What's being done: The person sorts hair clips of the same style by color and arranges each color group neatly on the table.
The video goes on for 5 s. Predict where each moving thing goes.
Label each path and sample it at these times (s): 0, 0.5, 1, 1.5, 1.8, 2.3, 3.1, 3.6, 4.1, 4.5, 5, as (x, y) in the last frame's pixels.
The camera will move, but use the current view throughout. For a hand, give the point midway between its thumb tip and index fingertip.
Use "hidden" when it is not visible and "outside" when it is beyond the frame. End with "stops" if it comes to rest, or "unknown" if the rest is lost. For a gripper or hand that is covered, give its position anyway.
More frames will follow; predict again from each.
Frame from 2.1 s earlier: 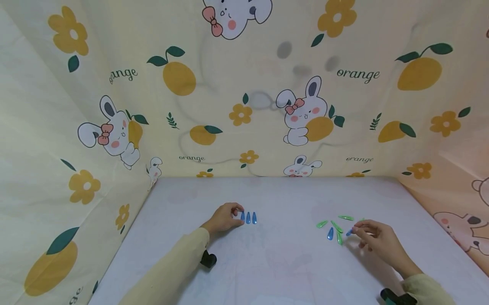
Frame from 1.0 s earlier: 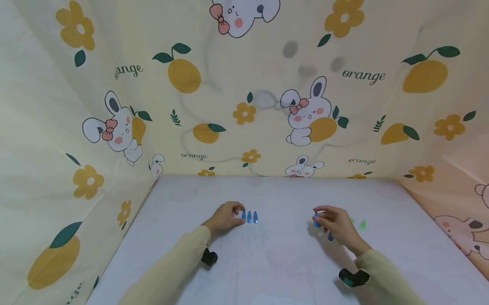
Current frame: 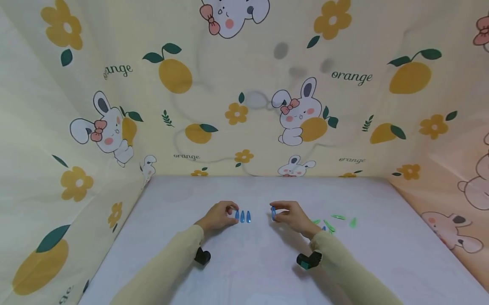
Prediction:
blue snap hair clip: (274, 213) (261, 215) (253, 216) stops
right hand: (277, 210) (265, 212) (258, 213) (257, 215) (257, 215) (265, 213) (292, 217) (312, 224) (326, 231) stops

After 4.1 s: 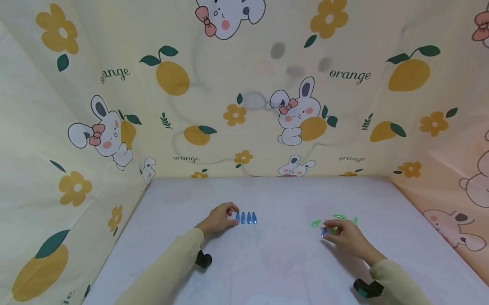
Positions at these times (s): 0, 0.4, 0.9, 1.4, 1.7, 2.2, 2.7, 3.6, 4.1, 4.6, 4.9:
blue snap hair clip: (324, 232) (324, 232) (325, 231) (325, 231) (323, 231) (322, 229) (315, 224) (274, 218) (262, 216) stops
right hand: (327, 231) (329, 231) (328, 232) (327, 231) (326, 232) (324, 229) (317, 222) (278, 216) (266, 214) (263, 215) (263, 216)

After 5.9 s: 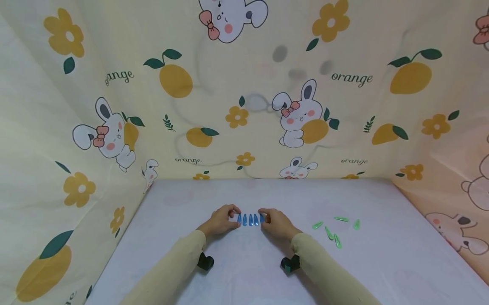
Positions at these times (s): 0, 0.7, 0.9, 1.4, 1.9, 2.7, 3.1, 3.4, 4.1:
left hand: (245, 219) (245, 219) (245, 219) (245, 219) (245, 219) (244, 217) (247, 211) (257, 212) (280, 218)
right hand: (265, 218) (266, 216) (269, 215) (275, 213) (284, 214) (305, 209) (319, 209) (329, 209) (345, 213)

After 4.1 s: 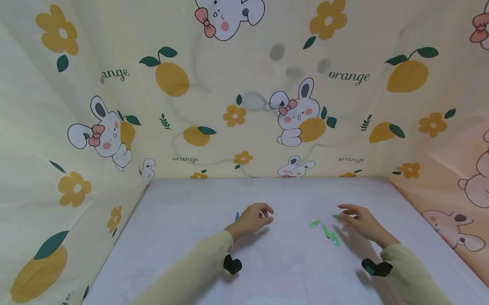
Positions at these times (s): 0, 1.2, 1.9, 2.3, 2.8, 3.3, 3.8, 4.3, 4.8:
left hand: (277, 216) (307, 224) (316, 220) (321, 222) (321, 219) (326, 223) (327, 225) (331, 226) (318, 223)
right hand: (342, 211) (360, 221) stops

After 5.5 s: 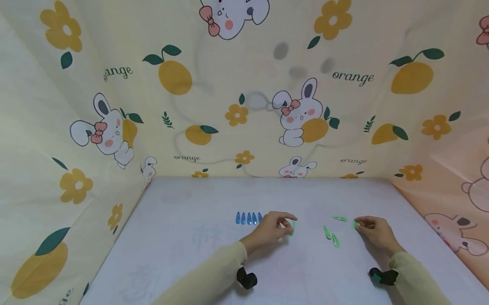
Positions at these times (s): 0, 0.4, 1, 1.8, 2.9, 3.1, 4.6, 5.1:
green snap hair clip: (293, 227) (276, 226) (254, 230) (237, 231) stops
left hand: (300, 225) (283, 225) (260, 229) (243, 230) (242, 233) stops
right hand: (361, 223) (361, 224) (360, 223) (360, 224) (360, 224) (360, 224) (360, 220) (356, 215)

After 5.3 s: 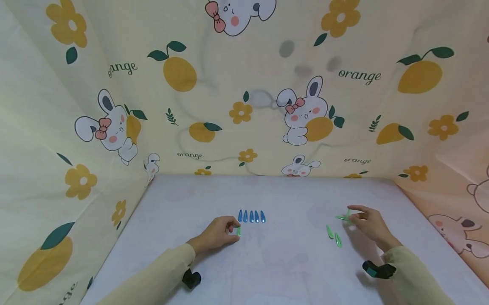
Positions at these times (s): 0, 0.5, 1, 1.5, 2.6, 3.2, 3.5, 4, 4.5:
green snap hair clip: (348, 215) (328, 215) (303, 223) (280, 227) (246, 232) stops
right hand: (353, 213) (331, 213) (308, 218) (285, 223) (250, 228) (250, 231) (249, 230) (249, 229) (251, 225)

